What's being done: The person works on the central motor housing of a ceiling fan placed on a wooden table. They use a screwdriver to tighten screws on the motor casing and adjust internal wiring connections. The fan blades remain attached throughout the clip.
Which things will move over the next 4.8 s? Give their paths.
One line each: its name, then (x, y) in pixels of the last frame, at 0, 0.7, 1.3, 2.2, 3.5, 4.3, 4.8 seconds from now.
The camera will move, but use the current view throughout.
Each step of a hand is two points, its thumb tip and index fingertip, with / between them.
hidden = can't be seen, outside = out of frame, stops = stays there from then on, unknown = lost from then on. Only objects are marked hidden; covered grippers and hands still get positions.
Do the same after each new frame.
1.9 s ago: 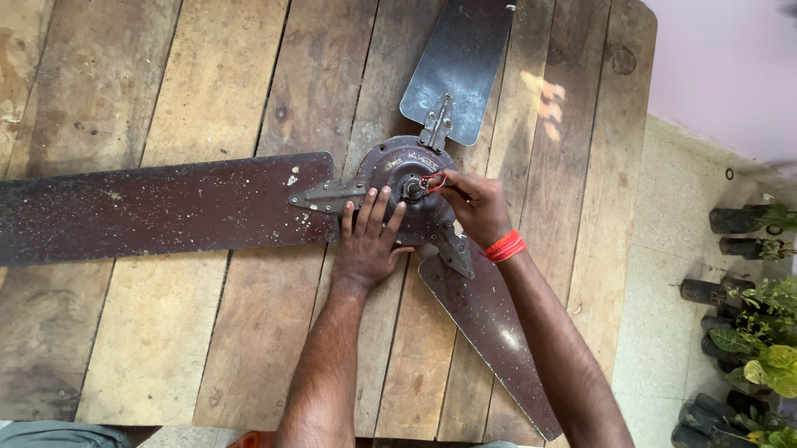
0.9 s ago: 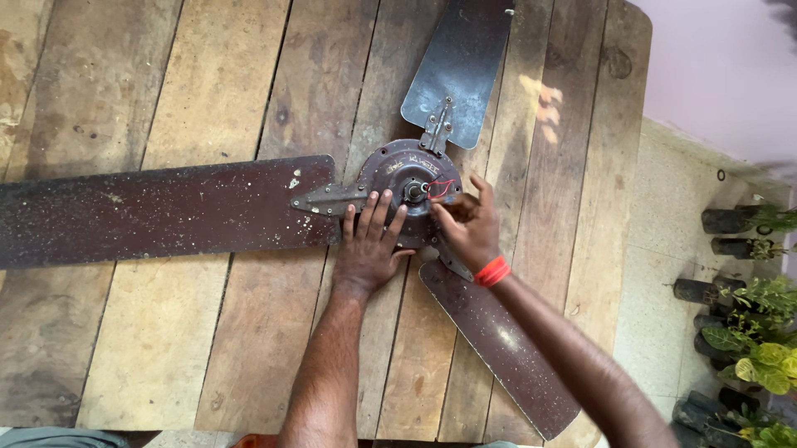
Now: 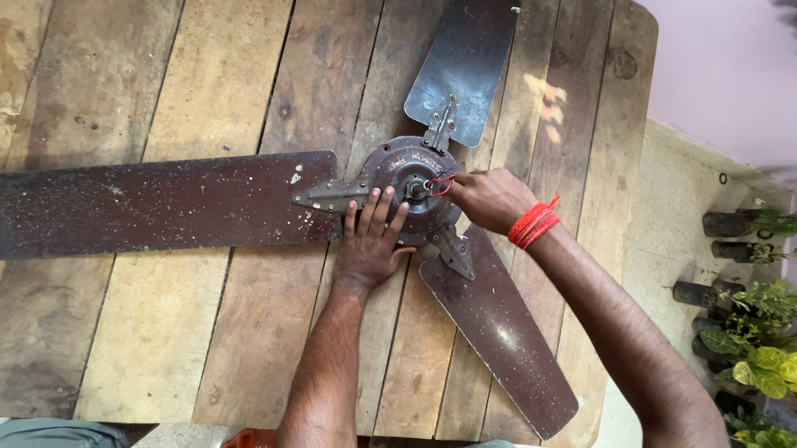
small screwdriver: (450, 182) (447, 167) (442, 158) (443, 162) hidden hidden (420, 203)
left hand: (415, 251)/(405, 203) (415, 252)/(405, 204) (415, 252)/(405, 205) (415, 253)/(405, 205) (415, 253)/(406, 206) (408, 255)/(389, 204) (406, 255)/(389, 205)
right hand: (453, 197)/(446, 188) (453, 184)/(436, 184) (455, 180)/(446, 187) (450, 187)/(437, 192) (440, 199)/(448, 198) (432, 230)/(428, 219) (425, 222)/(418, 211)

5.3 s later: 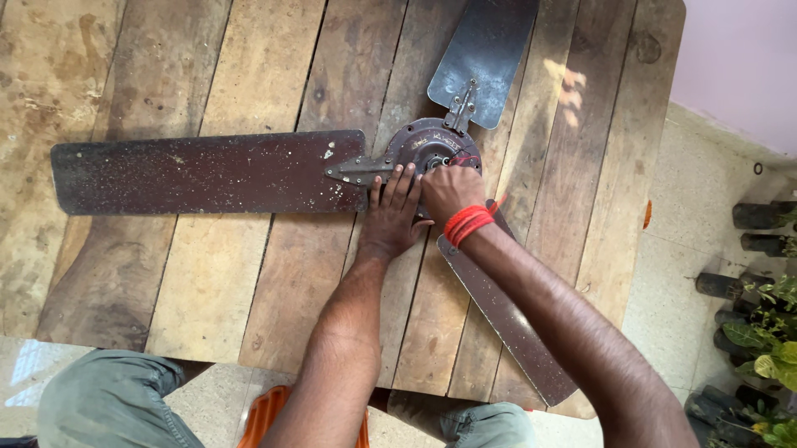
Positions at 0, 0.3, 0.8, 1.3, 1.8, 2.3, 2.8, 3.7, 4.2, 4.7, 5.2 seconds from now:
small screwdriver: (439, 175) (436, 177) (464, 188) (456, 175) (455, 172) (455, 173) (443, 164) (446, 163) (438, 160) (450, 167) (462, 173)
right hand: (437, 185)/(441, 191) (435, 174)/(438, 184) (456, 189)/(453, 177) (447, 173)/(456, 165) (443, 170)/(456, 164) (448, 171)/(458, 163) (442, 168)/(445, 157) (449, 171)/(449, 162) (447, 166)/(438, 160) (447, 165)/(443, 163) (435, 166)/(449, 159)

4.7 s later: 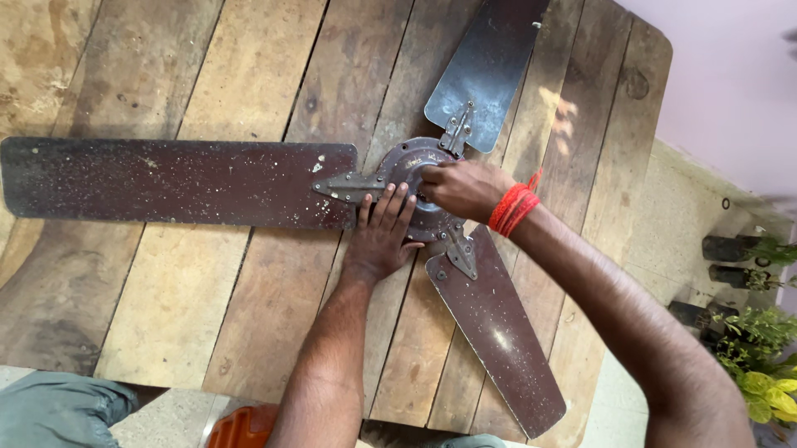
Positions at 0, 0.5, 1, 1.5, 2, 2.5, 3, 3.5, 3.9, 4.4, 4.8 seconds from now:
small screwdriver: (441, 195) (452, 202) (464, 209) (481, 157) (474, 143) (471, 149) (475, 146) (505, 198) (476, 222) (470, 220) (469, 228)
right hand: (436, 192)/(431, 189) (423, 192)/(437, 185) (474, 224)/(471, 214) (494, 153)/(492, 144) (468, 140)/(478, 129) (462, 140)/(479, 132) (469, 143)/(495, 127) (499, 195)/(517, 185) (470, 226)/(491, 209) (465, 220)/(471, 213) (460, 218)/(471, 218)

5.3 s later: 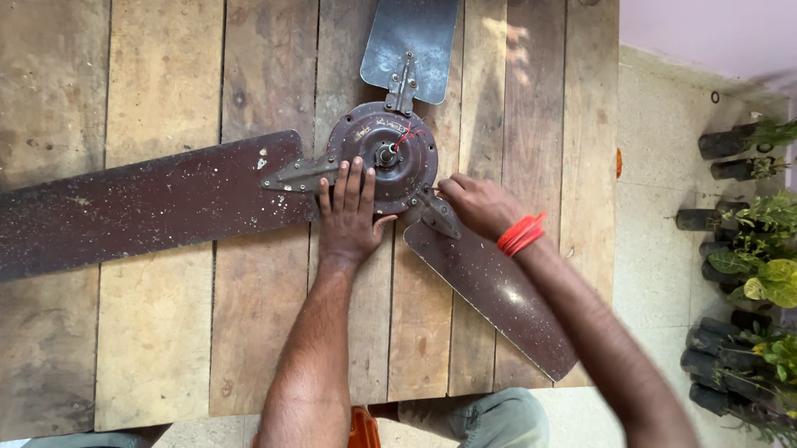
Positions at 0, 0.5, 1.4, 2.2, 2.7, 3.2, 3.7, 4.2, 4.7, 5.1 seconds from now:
small screwdriver: (437, 189) (438, 190) (430, 180) (435, 185) (452, 197) (424, 186) hidden hidden hidden hidden
left hand: (398, 218)/(368, 168) (397, 221)/(370, 170) (396, 220)/(370, 170) (395, 222)/(368, 172) (405, 247)/(380, 190) (406, 226)/(404, 219) (403, 227)/(404, 215) (403, 224)/(405, 211) stops
right hand: (447, 196)/(446, 190) (449, 194)/(456, 203) (444, 192)/(448, 192) (447, 198)/(439, 192) (456, 198)/(455, 191) (432, 195)/(424, 187) (435, 186)/(423, 180) (435, 180)/(432, 177) (425, 179)/(431, 184) (433, 185)/(433, 182)

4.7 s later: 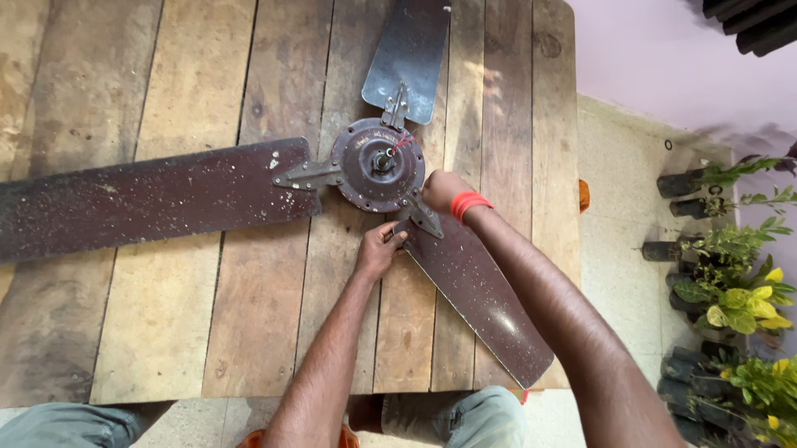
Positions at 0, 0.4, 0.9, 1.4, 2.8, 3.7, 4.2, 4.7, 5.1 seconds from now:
small screwdriver: hidden hidden (409, 201) (348, 168) (335, 162) (331, 161) (334, 164) (332, 161) (341, 150)
left hand: (404, 234)/(405, 223) (403, 229)/(405, 220) (326, 241)/(326, 239) (316, 194)/(309, 142) (322, 169)/(300, 114) stops
right hand: (422, 190)/(427, 195) (430, 189)/(429, 188) (410, 202)/(406, 195) (341, 166)/(341, 157) (327, 165)/(337, 155) (332, 165)/(332, 153) (331, 168)/(334, 154) (327, 164)/(334, 157) (335, 149)/(341, 137)

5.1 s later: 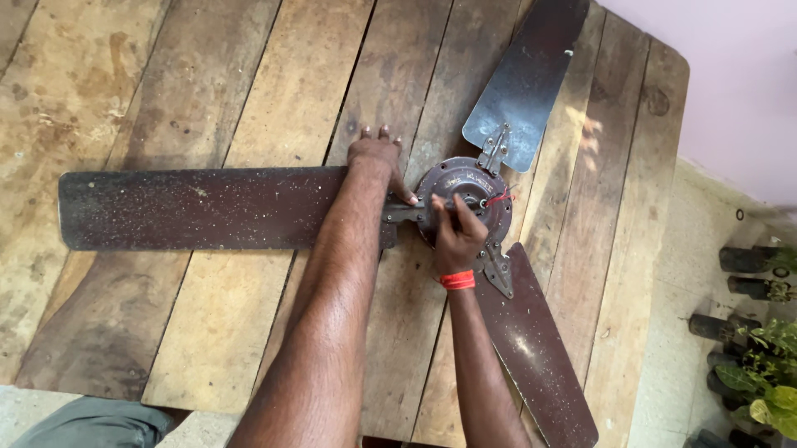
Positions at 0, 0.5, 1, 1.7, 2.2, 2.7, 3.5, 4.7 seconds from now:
small screwdriver: (446, 205) (434, 197) (434, 195) (431, 199) (427, 190) (426, 198) (427, 193) (435, 195)
right hand: (440, 202)/(449, 191) (434, 193)/(439, 180) (433, 196)/(437, 178) (424, 197)/(435, 190) (432, 195)/(435, 178) (422, 193)/(432, 189) stops

